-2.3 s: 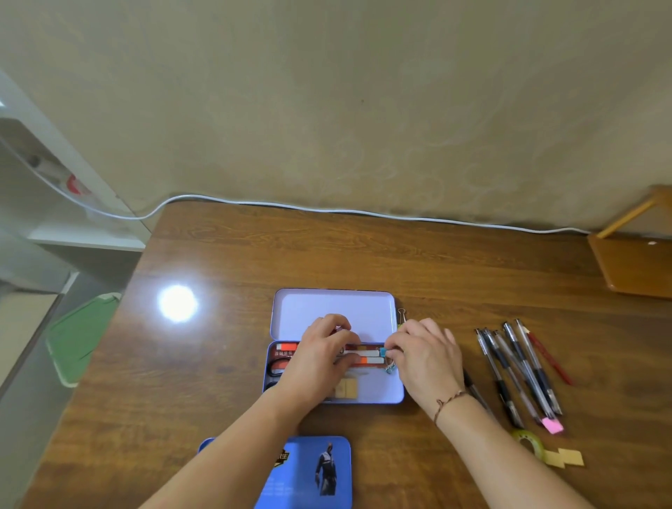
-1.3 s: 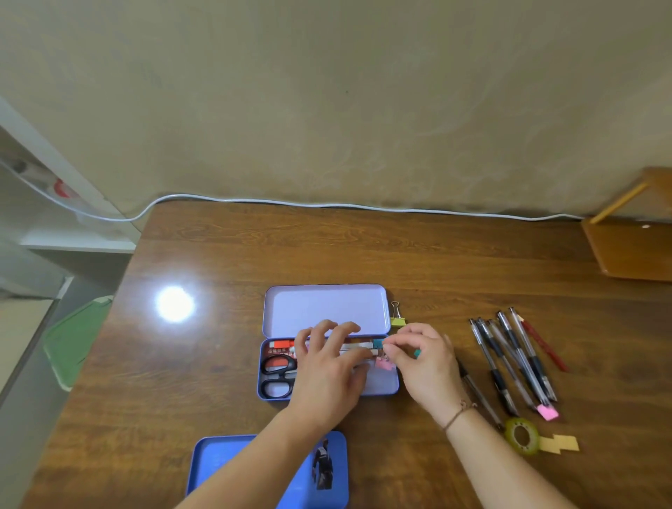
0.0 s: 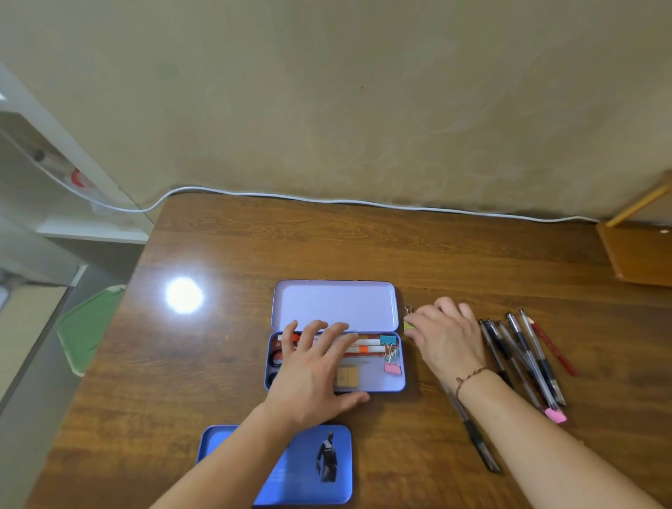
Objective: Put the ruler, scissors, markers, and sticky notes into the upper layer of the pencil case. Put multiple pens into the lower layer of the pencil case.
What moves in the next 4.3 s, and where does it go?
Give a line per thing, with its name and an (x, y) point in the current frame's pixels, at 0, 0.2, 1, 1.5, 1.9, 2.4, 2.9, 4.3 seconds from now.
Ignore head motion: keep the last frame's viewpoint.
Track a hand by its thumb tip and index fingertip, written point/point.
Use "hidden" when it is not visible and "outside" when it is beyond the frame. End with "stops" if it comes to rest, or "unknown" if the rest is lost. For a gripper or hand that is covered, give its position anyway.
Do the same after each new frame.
yellow binder clip: (408, 323) (409, 330) (386, 381) (402, 383) stops
teal binder clip: (428, 353) (428, 353) (428, 353) (428, 353) (430, 349) (374, 361) (373, 364) (383, 311)
left hand: (369, 394)/(355, 337) (370, 393)/(355, 334) (371, 392)/(356, 337) (371, 392)/(357, 338) (371, 392)/(359, 338) (364, 382)/(360, 365) (367, 392)/(360, 351) (254, 390)/(250, 373)
right hand: (410, 326)/(408, 319) (414, 335)/(411, 324) (403, 398)/(386, 385) (435, 368)/(432, 343) (434, 350)/(430, 341) (381, 359)/(379, 356) (376, 366)/(378, 366) (420, 432)/(412, 428)

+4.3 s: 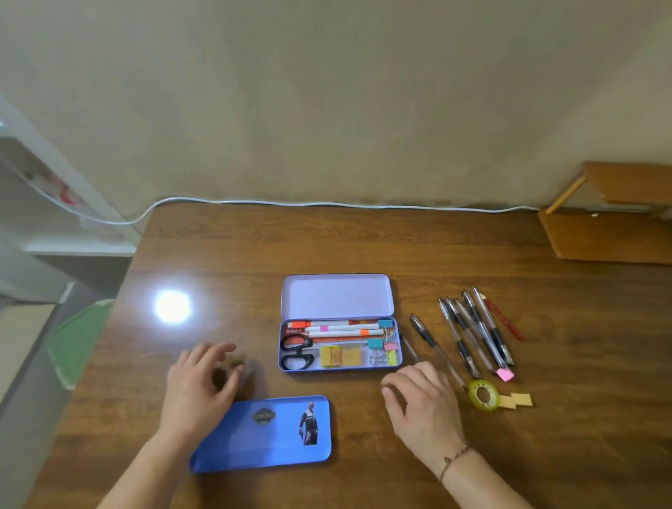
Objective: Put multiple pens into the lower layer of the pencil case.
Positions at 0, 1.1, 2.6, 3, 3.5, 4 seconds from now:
blue pencil case tray: (262, 433) (255, 444) (363, 406) (354, 402) stops
black gel pen: (420, 367) hidden (364, 386) (354, 377) stops
black gel pen: (438, 351) (438, 351) (438, 351) (422, 361) (351, 389) (344, 383)
left hand: (239, 367)/(236, 355) (249, 415)/(248, 414) (335, 392)/(339, 379) (331, 386)/(336, 376) (336, 393)/(337, 378) (331, 390)/(330, 384)
right hand: (384, 389)/(379, 390) (374, 376)/(381, 367) (397, 392)/(400, 380) (438, 376)/(439, 374) (367, 396)/(371, 386) (454, 356)/(463, 348)

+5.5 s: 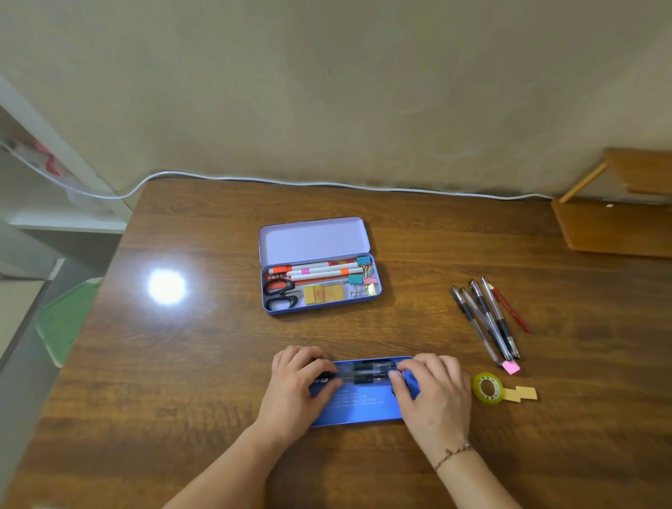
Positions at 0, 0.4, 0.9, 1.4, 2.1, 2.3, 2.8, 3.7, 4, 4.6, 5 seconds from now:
black gel pen: (476, 325) (476, 325) (476, 325) (477, 320) (343, 392) (341, 387) stops
black gel pen: (490, 319) (490, 319) (490, 319) (490, 319) (490, 319) (490, 319) (490, 319) (492, 309) (382, 368) (364, 403) (355, 390)
left hand: (339, 378)/(336, 370) (339, 379)/(333, 373) (338, 380)/(335, 368) (339, 386)/(337, 359) (321, 400)/(317, 357) (318, 394)/(317, 370) (318, 395)/(315, 379) (346, 391)/(338, 363) (382, 431)/(373, 394) (316, 405)/(322, 392) (333, 402)/(330, 369)
right hand: (395, 373)/(399, 372) (389, 367)/(390, 364) (394, 367)/(399, 357) (478, 334)/(486, 332) (367, 394)/(369, 394) (363, 389)/(368, 387) (386, 395)/(394, 386) (493, 336)/(496, 332) (361, 402)/(368, 399) (389, 408)/(391, 404) (374, 393)/(387, 392)

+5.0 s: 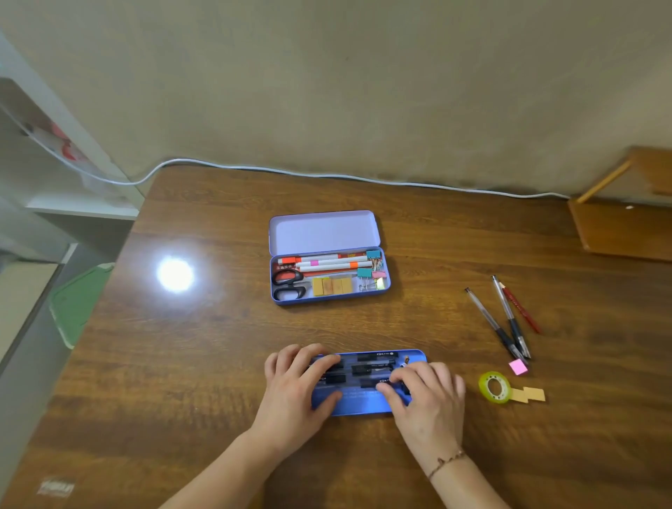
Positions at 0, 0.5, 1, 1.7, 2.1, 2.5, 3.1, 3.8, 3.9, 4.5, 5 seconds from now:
black gel pen: (494, 324) (494, 323) (398, 354) (347, 371) (349, 400) (353, 391) stops
black gel pen: (511, 317) (511, 317) (511, 317) (511, 317) (511, 317) (511, 317) (477, 312) (359, 397) stops
red pencil: (521, 309) (521, 309) (521, 309) (521, 309) (521, 309) (521, 309) (521, 309) (521, 309) (521, 309) (509, 306) (376, 396)
left hand: (339, 394)/(336, 361) (333, 381)/(332, 352) (389, 364)/(407, 348) (349, 362)/(349, 347) (334, 402)/(335, 371) (331, 401)/(331, 388) (340, 395)/(339, 379) (339, 398)/(335, 373) (340, 398)/(335, 378) (346, 403)/(340, 360) (339, 396)/(338, 369)
right hand: (380, 387)/(393, 386) (498, 341)/(510, 334) (402, 356)/(392, 347) (364, 392)/(362, 377) (376, 399)/(372, 390) (375, 397)/(383, 384) (501, 333)/(499, 332) (382, 397)/(383, 395) (374, 397)/(377, 396) (522, 319)/(522, 316) (407, 402)/(397, 394)

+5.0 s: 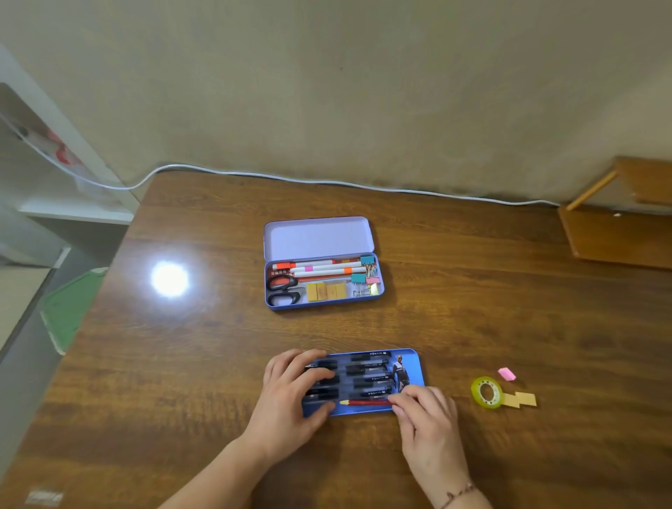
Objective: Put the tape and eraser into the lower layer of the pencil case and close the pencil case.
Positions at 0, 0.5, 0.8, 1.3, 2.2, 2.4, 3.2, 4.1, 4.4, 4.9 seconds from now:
red pencil: (369, 402) (353, 408) stops
yellow-green tape roll: (486, 392) (486, 392) (488, 392) (418, 376) (400, 362) stops
tan eraser: (510, 401) (510, 401) (510, 401) (510, 401) (510, 401) (506, 402) (404, 385) stops
tan eraser: (526, 399) (526, 399) (526, 399) (526, 399) (526, 399) (526, 399) (526, 399) (488, 402) (418, 392) (420, 388)
left hand: (332, 401)/(331, 375) (356, 434)/(344, 359) (387, 421)/(386, 368) (390, 422)/(397, 384) (379, 420)/(389, 375) (381, 422)/(385, 370) (378, 414)/(374, 356) (399, 438)/(403, 395) (398, 439)/(402, 398) (394, 440)/(400, 394)
right hand: (400, 407)/(390, 399) (466, 394)/(471, 378) (478, 406)/(497, 380) (413, 389)/(418, 351) (493, 395)/(496, 379) (508, 421)/(512, 406) (405, 391)/(414, 392) (491, 410)/(495, 402) (421, 397)/(421, 400) (426, 391)/(428, 397)

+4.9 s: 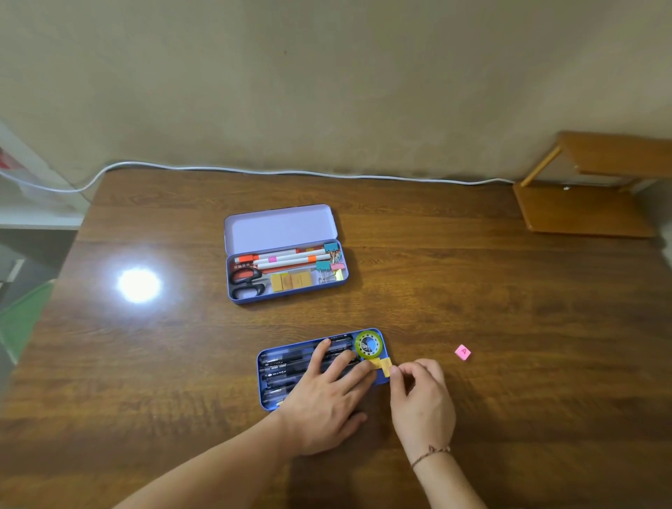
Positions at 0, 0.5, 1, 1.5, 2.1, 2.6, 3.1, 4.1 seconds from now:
blue pencil case tray: (324, 369) (324, 369) (324, 369) (324, 369) (324, 369) (324, 369) (319, 362) (285, 267)
small pink eraser: (462, 352) (462, 352) (462, 352) (462, 352) (367, 378) (369, 372) stops
left hand: (364, 418)/(369, 374) (363, 417)/(370, 373) (362, 416)/(368, 372) (363, 417)/(366, 372) (338, 398)/(325, 338) (337, 398)/(326, 335) (293, 405)/(286, 334) (257, 297)/(240, 239)
right hand: (393, 369)/(395, 374) (387, 369)/(388, 372) (385, 365)/(381, 358) (437, 355)/(441, 338) (368, 383)/(361, 369) (368, 382)/(370, 375) (383, 342)/(379, 344) (343, 255)/(345, 251)

